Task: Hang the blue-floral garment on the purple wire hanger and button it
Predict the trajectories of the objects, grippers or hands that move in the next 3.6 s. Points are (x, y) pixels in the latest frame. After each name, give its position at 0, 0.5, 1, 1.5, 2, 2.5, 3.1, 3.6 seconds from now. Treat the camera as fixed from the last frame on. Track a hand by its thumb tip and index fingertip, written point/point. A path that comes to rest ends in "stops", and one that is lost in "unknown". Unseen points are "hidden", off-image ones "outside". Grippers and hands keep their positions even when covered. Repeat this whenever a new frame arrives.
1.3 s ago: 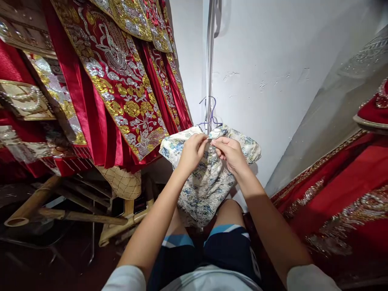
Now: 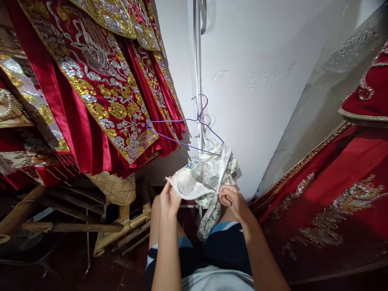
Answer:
blue-floral white garment: (206, 184) (200, 219) (194, 196) (197, 188) (195, 182) (210, 194) (216, 190) (198, 183)
purple wire hanger: (189, 133) (189, 133) (189, 133) (189, 133) (212, 137) (213, 137) stops
left hand: (171, 178)/(173, 177) (202, 193)/(205, 182) (176, 208)/(167, 217) (163, 171)/(164, 173) (170, 132)/(171, 139) (174, 152)/(169, 143) (198, 188)/(197, 192) (160, 154)/(166, 155)
right hand: (218, 191)/(221, 198) (200, 208)/(195, 204) (206, 151)/(201, 144) (229, 157)/(229, 159) (224, 160)/(227, 163) (228, 161)/(228, 163) (230, 161)/(229, 163) (230, 159)/(232, 162)

